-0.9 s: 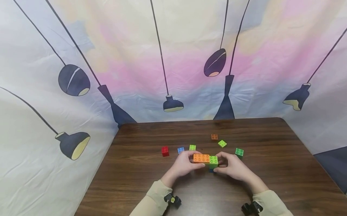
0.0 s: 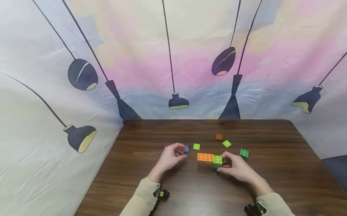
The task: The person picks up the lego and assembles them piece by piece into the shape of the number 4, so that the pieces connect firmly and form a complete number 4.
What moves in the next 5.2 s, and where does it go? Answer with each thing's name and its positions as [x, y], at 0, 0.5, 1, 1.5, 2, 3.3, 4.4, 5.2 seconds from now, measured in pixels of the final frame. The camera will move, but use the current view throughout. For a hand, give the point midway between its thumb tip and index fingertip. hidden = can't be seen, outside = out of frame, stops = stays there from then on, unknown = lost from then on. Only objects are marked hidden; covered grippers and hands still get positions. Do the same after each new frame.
lime green square lego brick: [196, 146] [196, 146] [196, 146] [197, 147] [196, 147] [201, 163] stops
left hand: [182, 152] [186, 147] [193, 144] [192, 145] [193, 147] [196, 162] [198, 159] [197, 157]

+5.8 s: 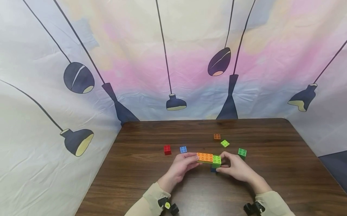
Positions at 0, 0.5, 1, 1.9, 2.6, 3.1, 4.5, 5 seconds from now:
left hand: [195, 157] [195, 158] [194, 157] [195, 158] [195, 158] [195, 157] [208, 161] [202, 159]
right hand: [213, 166] [213, 167] [213, 167] [211, 158] [211, 160] [210, 158] stops

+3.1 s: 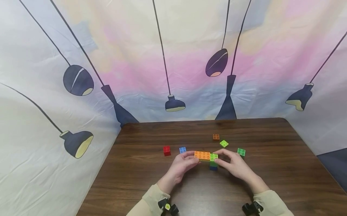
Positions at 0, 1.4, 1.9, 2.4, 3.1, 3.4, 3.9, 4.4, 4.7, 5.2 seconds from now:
left hand: [194, 157] [207, 162] [201, 159] stops
right hand: [209, 158] [210, 158] [210, 157] [209, 158] [224, 144] [222, 145] [221, 144] [221, 145] [221, 143] [216, 147]

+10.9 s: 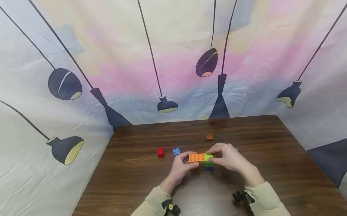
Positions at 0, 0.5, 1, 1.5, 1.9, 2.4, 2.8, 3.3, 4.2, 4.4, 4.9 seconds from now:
left hand: [194, 159] [193, 159] [192, 159] [192, 158] [192, 157] [192, 156] [178, 149] [157, 142] [157, 151] stops

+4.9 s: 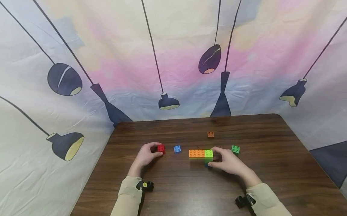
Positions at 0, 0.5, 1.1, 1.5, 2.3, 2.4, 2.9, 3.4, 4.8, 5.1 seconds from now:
red square lego brick: [161, 149] [161, 149] [171, 143] [185, 146] [192, 149] [192, 149] [193, 149] stops
left hand: [157, 150] [157, 150] [168, 144] [182, 146] [190, 150] [190, 150] [191, 150] [192, 151] stops

